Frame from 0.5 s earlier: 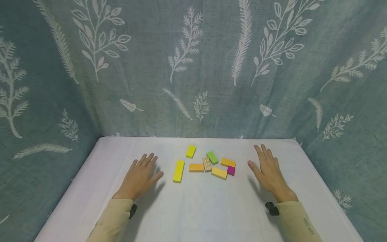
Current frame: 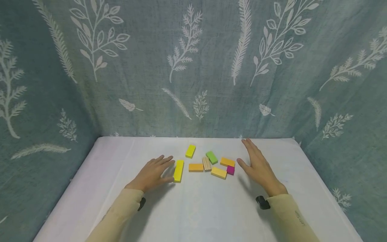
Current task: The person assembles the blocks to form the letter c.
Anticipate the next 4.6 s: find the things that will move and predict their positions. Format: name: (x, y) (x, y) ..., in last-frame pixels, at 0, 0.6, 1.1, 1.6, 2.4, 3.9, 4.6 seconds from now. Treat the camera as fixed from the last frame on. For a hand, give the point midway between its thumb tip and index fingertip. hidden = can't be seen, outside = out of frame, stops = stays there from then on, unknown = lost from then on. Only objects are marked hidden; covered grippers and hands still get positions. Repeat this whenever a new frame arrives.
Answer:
long yellow block: (178, 171) (178, 171) (174, 171) (170, 171) (165, 172) stops
orange block: (196, 167) (196, 167) (196, 167) (196, 167) (193, 171) (174, 191) (171, 191)
left hand: (170, 170) (177, 174) unknown
right hand: (234, 149) (210, 148) (192, 161) (189, 165) (188, 171) (171, 191) (167, 193)

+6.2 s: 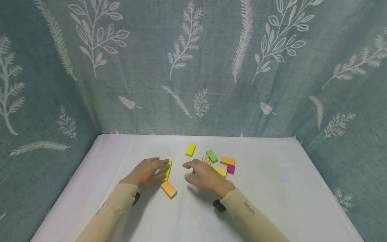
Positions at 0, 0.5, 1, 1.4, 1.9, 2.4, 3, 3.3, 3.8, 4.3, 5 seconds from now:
short yellow block: (190, 149) (190, 149) (190, 149) (190, 149) (190, 151) (190, 155) (190, 152) (183, 151) (174, 152) (174, 155) (174, 156)
right hand: (180, 172) (188, 159) (185, 145) (185, 151) (183, 151) (185, 154) (184, 152) (178, 151) (170, 152) (170, 154) (169, 155)

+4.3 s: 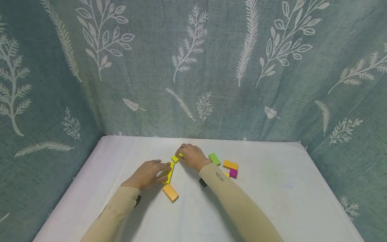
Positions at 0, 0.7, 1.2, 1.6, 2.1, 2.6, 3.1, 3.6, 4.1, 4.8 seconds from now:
right hand: (173, 157) (172, 157) (172, 158) (172, 158) (174, 156) (180, 155) (196, 151) (218, 153) (221, 161) (220, 164)

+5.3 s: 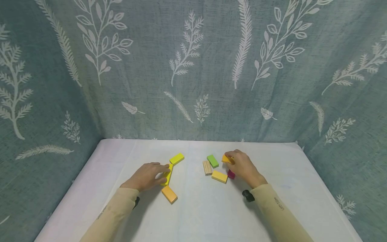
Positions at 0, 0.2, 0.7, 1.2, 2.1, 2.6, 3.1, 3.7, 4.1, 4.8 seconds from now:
orange block: (228, 159) (228, 160) (226, 164) (223, 167) (214, 168) (208, 170) (202, 177) (194, 188) (193, 193) (192, 198)
right hand: (220, 160) (219, 160) (218, 163) (214, 165) (206, 167) (200, 169) (194, 176) (186, 188) (184, 191) (186, 197)

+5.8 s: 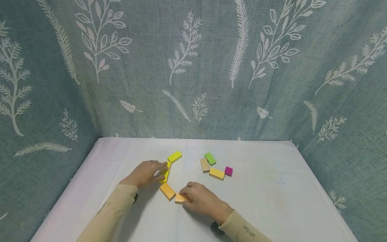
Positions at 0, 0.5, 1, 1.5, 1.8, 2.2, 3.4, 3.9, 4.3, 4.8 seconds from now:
striped natural wood block: (205, 165) (205, 165) (205, 165) (205, 165) (205, 165) (205, 165) (204, 163) (201, 164) (196, 168) (195, 167)
right hand: (176, 198) (176, 198) (175, 198) (175, 196) (181, 185) (188, 172) (197, 161) (196, 165) (192, 166) (191, 166)

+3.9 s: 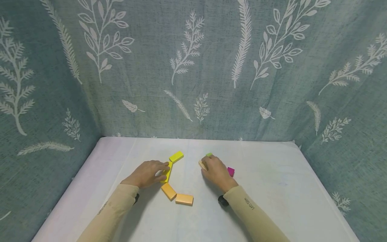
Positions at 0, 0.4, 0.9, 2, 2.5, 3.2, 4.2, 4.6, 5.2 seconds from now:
striped natural wood block: (203, 165) (198, 168) (197, 167) (193, 161) (191, 160) (190, 154) stops
right hand: (198, 165) (193, 166) (192, 166) (189, 159) (187, 159) (187, 154) stops

